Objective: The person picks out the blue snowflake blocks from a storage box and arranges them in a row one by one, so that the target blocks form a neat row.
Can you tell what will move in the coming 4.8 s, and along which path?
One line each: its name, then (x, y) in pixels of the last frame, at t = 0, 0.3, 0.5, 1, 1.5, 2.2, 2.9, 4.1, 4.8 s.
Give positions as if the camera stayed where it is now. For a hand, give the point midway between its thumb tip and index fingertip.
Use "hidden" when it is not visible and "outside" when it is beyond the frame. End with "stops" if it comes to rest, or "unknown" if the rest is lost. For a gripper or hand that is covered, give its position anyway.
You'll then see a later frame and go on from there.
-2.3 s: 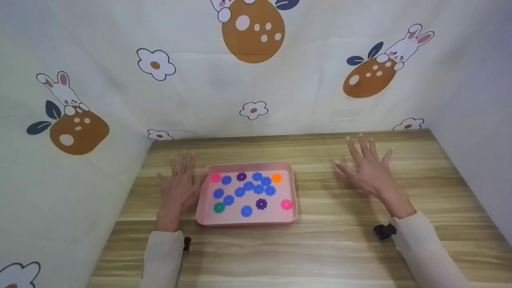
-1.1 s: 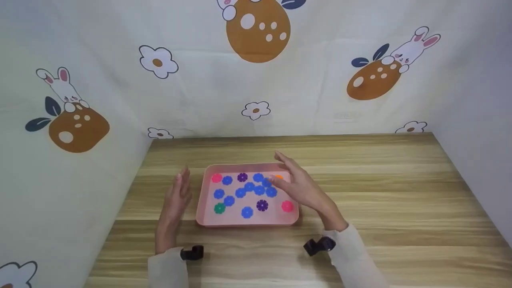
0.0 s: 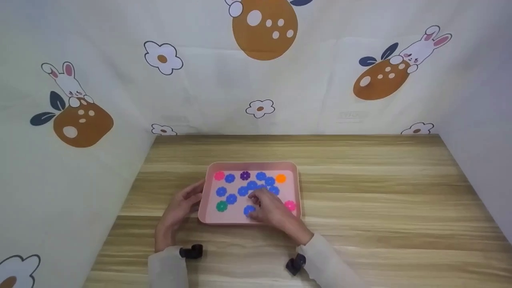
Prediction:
blue snowflake block: (249, 211) (249, 211) (249, 211) (249, 210) (249, 211) (249, 211) (266, 186) (314, 168) (313, 172)
right hand: (245, 209) (244, 211) (244, 212) (245, 211) (244, 213) (245, 213) (265, 190) (312, 170) (309, 173)

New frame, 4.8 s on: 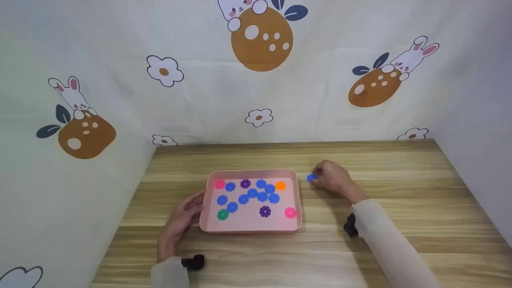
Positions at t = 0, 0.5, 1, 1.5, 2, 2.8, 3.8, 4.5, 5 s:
blue snowflake block: (274, 198) (274, 198) (274, 198) (274, 198) (273, 198) (275, 199) (301, 172) (325, 178) (323, 178)
right hand: (309, 179) (286, 174) (271, 191) (270, 199) (271, 200) (271, 201) (297, 176) (323, 181) (321, 181)

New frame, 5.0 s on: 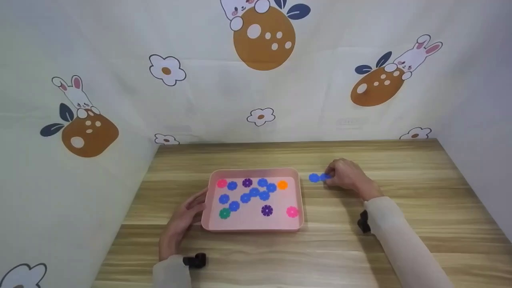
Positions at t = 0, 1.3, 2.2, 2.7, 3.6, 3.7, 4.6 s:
blue snowflake block: (271, 188) (271, 188) (271, 188) (271, 188) (272, 188) (273, 186) (316, 168)
right hand: (323, 181) (270, 187) (266, 188) (267, 191) (268, 191) (269, 189) (314, 173)

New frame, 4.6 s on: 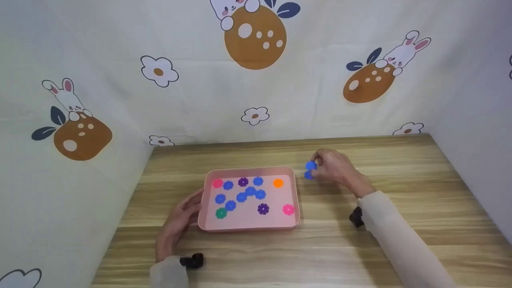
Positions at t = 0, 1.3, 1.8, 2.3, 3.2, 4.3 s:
blue snowflake block: (311, 166) (330, 173) stops
right hand: (310, 170) (328, 178) (314, 166) (278, 171) (256, 192) (255, 197)

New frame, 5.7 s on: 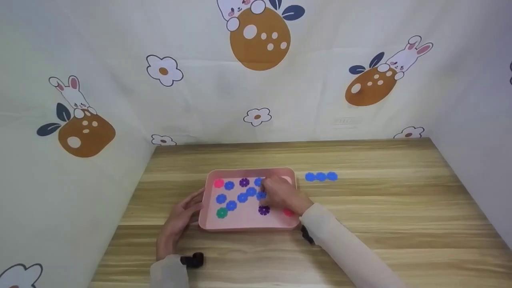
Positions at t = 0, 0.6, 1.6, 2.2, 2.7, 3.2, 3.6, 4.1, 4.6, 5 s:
blue snowflake block: (261, 195) (261, 195) (285, 176) (326, 170) (343, 175) stops
right hand: (256, 199) (255, 200) (282, 179) (324, 174) (341, 179) (340, 179) (328, 168) (291, 165) (264, 179) (260, 183)

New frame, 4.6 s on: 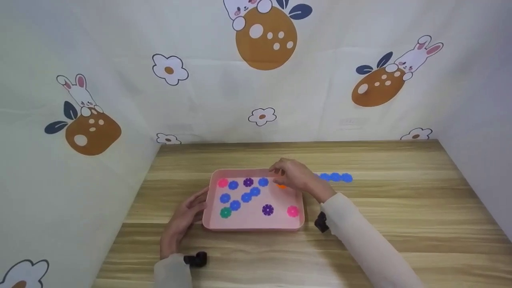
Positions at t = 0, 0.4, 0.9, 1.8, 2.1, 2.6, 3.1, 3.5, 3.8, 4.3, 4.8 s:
blue snowflake block: (263, 182) (263, 182) (263, 182) (262, 182) (262, 182) (263, 183) (262, 185) (263, 185) (262, 186) (263, 183) (275, 175)
right hand: (268, 179) (264, 183) (258, 183) (258, 183) (259, 184) (259, 187) (258, 187) (259, 187) (260, 189) (258, 188) (270, 180)

